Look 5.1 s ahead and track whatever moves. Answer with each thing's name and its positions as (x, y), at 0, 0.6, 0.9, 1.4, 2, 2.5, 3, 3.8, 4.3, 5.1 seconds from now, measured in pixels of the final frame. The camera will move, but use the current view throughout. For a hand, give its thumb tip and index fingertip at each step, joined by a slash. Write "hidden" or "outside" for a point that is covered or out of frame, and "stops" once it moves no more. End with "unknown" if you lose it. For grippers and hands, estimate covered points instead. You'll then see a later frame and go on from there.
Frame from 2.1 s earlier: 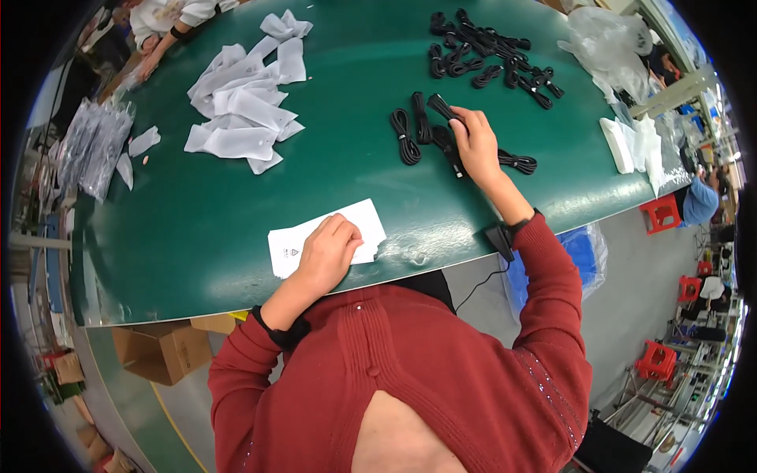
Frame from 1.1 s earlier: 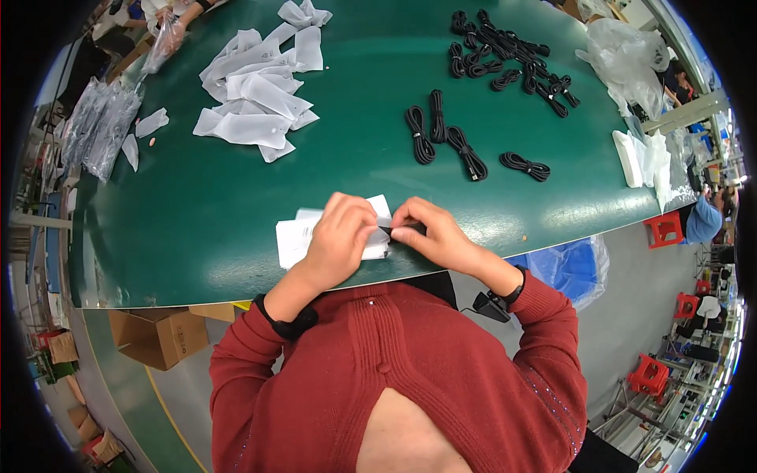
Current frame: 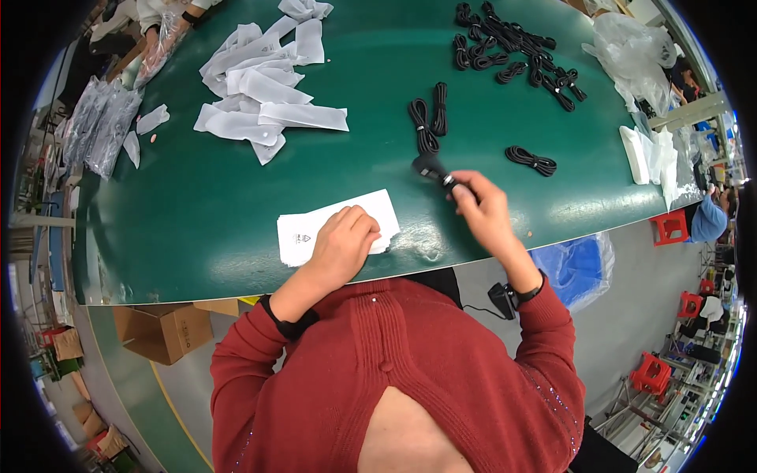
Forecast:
coiled black cable: (444, 177) (410, 235) (391, 221) hidden hidden hidden hidden hidden hidden hidden
coiled black cable: (422, 125) (422, 125) (422, 125) (421, 123) (417, 170) (407, 218) (395, 229) hidden hidden hidden
coiled black cable: (440, 108) (440, 108) (440, 108) (440, 108) (440, 108) (440, 108) (440, 108) (434, 136) (413, 226) (399, 244)
translucent white sleeve bag: (336, 228) (335, 228) (339, 226) (288, 104) (269, 119) (269, 119) (269, 119) hidden hidden hidden
translucent white sleeve bag: hidden hidden hidden (337, 228) (337, 228) (334, 229) (336, 224) (271, 142) stops
left hand: (374, 232)/(371, 228) (374, 229)/(371, 228) (366, 215)/(359, 212) (276, 109)/(282, 108) (298, 156)/(297, 144) (366, 231)/(362, 227) (374, 231)/(371, 228) (370, 232)/(366, 220) (362, 227)/(359, 225) (363, 227)/(358, 223)
right hand: (455, 191)/(452, 176) (414, 239)/(405, 225) (402, 230)/(395, 212) (424, 155)/(417, 134) (426, 179)/(422, 165) (411, 229)/(407, 206) (398, 235)/(391, 211) (444, 150)/(447, 136) (441, 237)/(435, 225) (415, 244)/(410, 231)

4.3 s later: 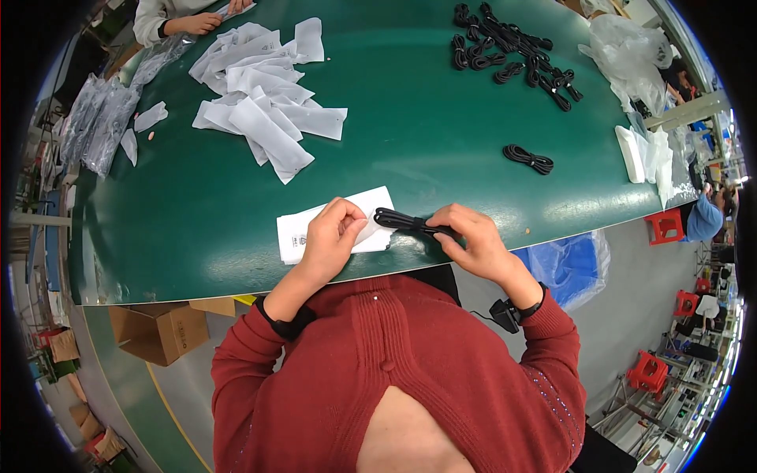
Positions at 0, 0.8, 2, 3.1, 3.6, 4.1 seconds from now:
coiled black cable: (414, 222) (400, 240) hidden hidden hidden hidden
coiled black cable: (528, 158) (528, 158) (435, 185) (401, 197) hidden hidden
translucent white sleeve bag: (335, 225) (339, 231) (283, 98) (283, 98) hidden hidden
translucent white sleeve bag: hidden hidden (337, 225) (360, 202) (268, 96) hidden
left hand: (362, 224)/(359, 222) (364, 224)/(358, 219) (374, 226)/(368, 222) (368, 184)/(364, 182) (244, 72)/(237, 61) (340, 160)/(345, 112)
right hand: (441, 234)/(435, 221) (415, 241)/(411, 227) (453, 185)/(447, 175) (396, 208)/(391, 179) (441, 125)/(441, 101) (511, 42)/(525, 34)

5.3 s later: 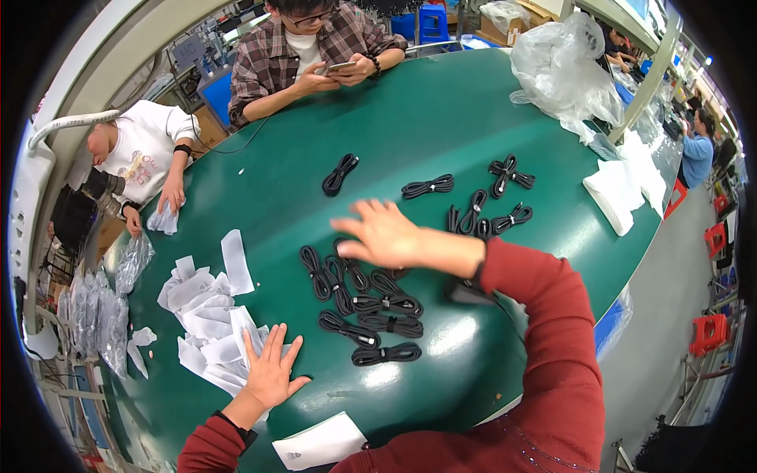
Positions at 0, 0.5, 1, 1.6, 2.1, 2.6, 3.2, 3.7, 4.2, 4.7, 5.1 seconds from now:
coiled black cable: (510, 219) (510, 219) (510, 219) (510, 219) (497, 227) (405, 342) (406, 373) (373, 365) hidden hidden hidden
coiled black cable: (386, 354) (386, 354) (386, 354) (386, 354) (386, 354) (386, 354) (386, 354) (386, 354) (381, 358) (380, 381) (383, 415)
coiled black cable: (341, 174) (346, 209) (356, 239) stops
translucent white sleeve bag: (319, 441) (319, 441) (319, 441) (319, 441) (319, 441) (323, 428) (318, 424) (324, 422) (233, 336) (221, 332) (221, 332)
left hand: (308, 382)/(297, 341) (284, 362)/(280, 327) (221, 293)/(219, 268) (261, 375)/(251, 344) (323, 438)/(319, 432) (351, 422)/(344, 420) (345, 435)/(342, 437) (317, 423)/(312, 422) (199, 357)/(192, 347) (352, 428)/(348, 425) (347, 427)/(341, 425)
right hand: (349, 253)/(340, 222) (344, 234)/(338, 209) (489, 177)/(498, 161) (419, 258)/(429, 230) (507, 276)/(504, 262) (402, 414)/(392, 401) (384, 426)/(375, 420) (349, 438)/(330, 434) (390, 368)/(379, 356) (398, 391)/(393, 382) (400, 423)/(393, 414)

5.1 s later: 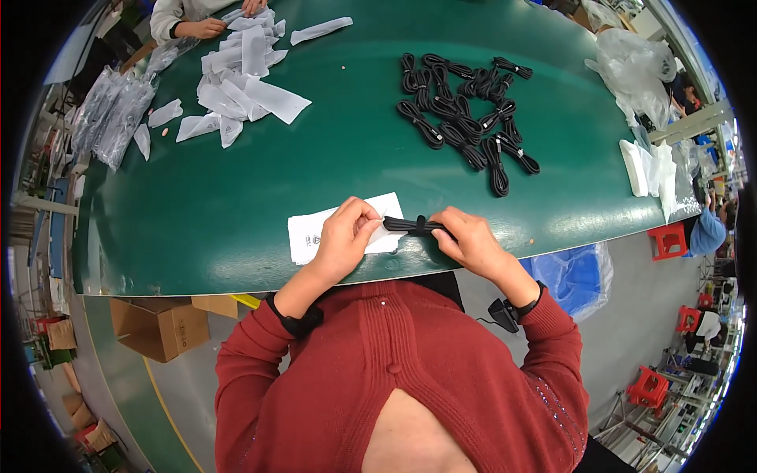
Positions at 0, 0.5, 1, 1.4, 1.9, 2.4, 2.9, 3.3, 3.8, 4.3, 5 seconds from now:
coiled black cable: (418, 225) (414, 230) (423, 190) hidden hidden hidden hidden hidden hidden hidden hidden
coiled black cable: (419, 123) (419, 123) (419, 123) (419, 123) (417, 121) (414, 199) (421, 224) (420, 234) (412, 221) hidden hidden
coiled black cable: (462, 144) (462, 144) (462, 144) (462, 144) (462, 144) (462, 144) (462, 144) (462, 144) (462, 144) (462, 144) (449, 163)
translucent white sleeve bag: (344, 228) (348, 221) (378, 206) (383, 194) (299, 67) stops
translucent white sleeve bag: hidden hidden hidden hidden (353, 226) (344, 230) (345, 229) (339, 228) (341, 230) (374, 221) (303, 103)
left hand: (377, 226)/(372, 221) (388, 229)/(386, 227) (390, 185)/(385, 182) (389, 152)/(396, 149) (357, 176)/(352, 159) (378, 231)/(372, 227) (370, 220)/(365, 219) (375, 227)/(375, 224) (387, 217)/(383, 214) (387, 190)/(390, 192) (381, 233)/(381, 224)
right hand: (437, 233)/(434, 220) (427, 240)/(415, 229) (412, 209)/(414, 184) (397, 187)/(398, 165) (429, 143)/(432, 126) (445, 214)/(438, 203) (452, 232)/(444, 221) (441, 230)/(432, 228) (426, 224)/(414, 211) (398, 213)/(399, 197) (457, 180)/(459, 166)

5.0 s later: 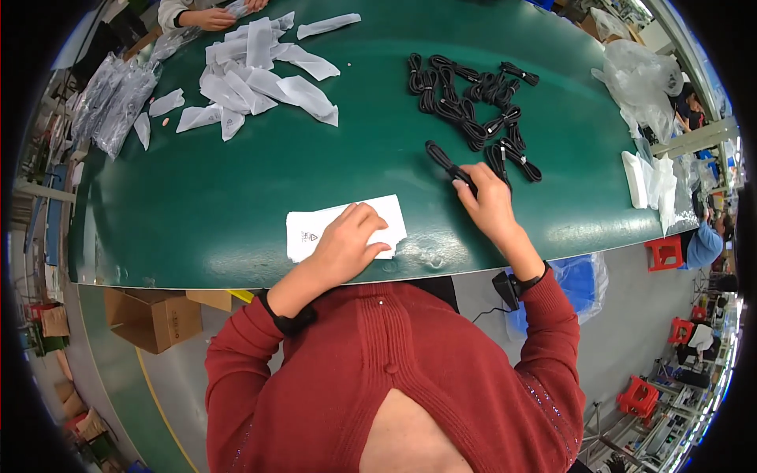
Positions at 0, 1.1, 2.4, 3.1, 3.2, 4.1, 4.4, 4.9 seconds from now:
coiled black cable: (452, 167) (407, 226) hidden hidden hidden hidden hidden hidden
coiled black cable: (497, 162) (497, 162) (422, 222) (414, 235) (409, 237) (401, 213) hidden hidden
translucent white sleeve bag: (344, 229) (352, 221) (292, 120) stops
translucent white sleeve bag: hidden hidden (340, 231) (340, 229) (340, 230) (360, 208) (383, 205) (339, 95)
left hand: (381, 234)/(381, 225) (373, 214)/(369, 209) (376, 235)/(375, 231) (378, 233)/(374, 231) (376, 232)/(372, 230) (384, 207)/(380, 205) (390, 186)/(388, 185) (335, 145)/(327, 131)
right hand: (459, 184)/(462, 170) (413, 237)/(404, 216) (433, 236)/(437, 221) (424, 243)/(420, 227) (425, 242)/(419, 227) (404, 227)/(407, 202) (409, 205)/(405, 190) (482, 138)/(485, 122)

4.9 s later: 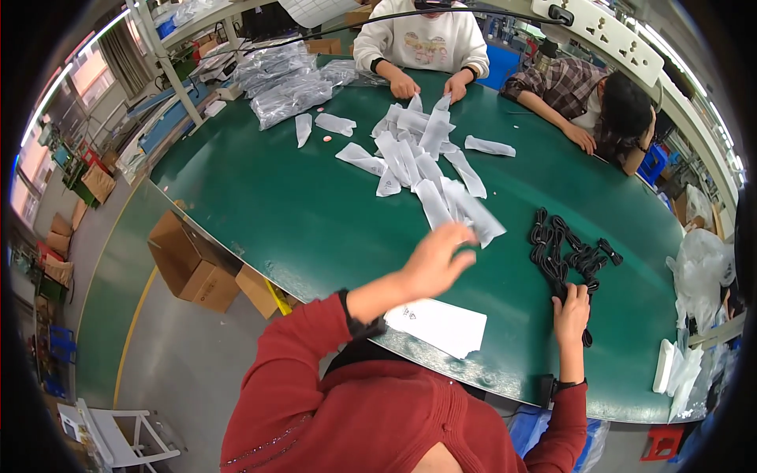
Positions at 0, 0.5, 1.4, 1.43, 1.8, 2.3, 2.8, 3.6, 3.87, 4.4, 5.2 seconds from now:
coiled black cable: (561, 287) (523, 302) (492, 341) (492, 341) (493, 342) (482, 349) (490, 331) hidden hidden hidden hidden
coiled black cable: hidden (546, 305) (546, 305) (546, 305) (546, 305) (546, 305) (546, 305) (504, 339) (492, 346) stops
translucent white sleeve bag: (435, 325) (431, 318) (432, 318) (432, 318) (432, 318) (448, 311) (461, 325) (467, 212) stops
left hand: (467, 256)/(468, 243) (455, 335)/(454, 331) (456, 333)/(454, 330) (456, 333)/(453, 330) (456, 330)/(453, 326) (460, 337)/(463, 336) (475, 317)/(476, 312) (455, 340)/(455, 335) (450, 331)/(449, 326) (448, 332)/(449, 329) (461, 327)/(462, 323)
right hand: (561, 295)/(570, 283) (536, 318)/(534, 316) (507, 349)/(510, 342) (505, 350)/(509, 342) (496, 354)/(504, 347) (481, 359)/(488, 351) (487, 339)/(503, 323) (507, 348)/(512, 336) (496, 360)/(503, 348) (489, 364)/(494, 350) (478, 353)/(478, 338)

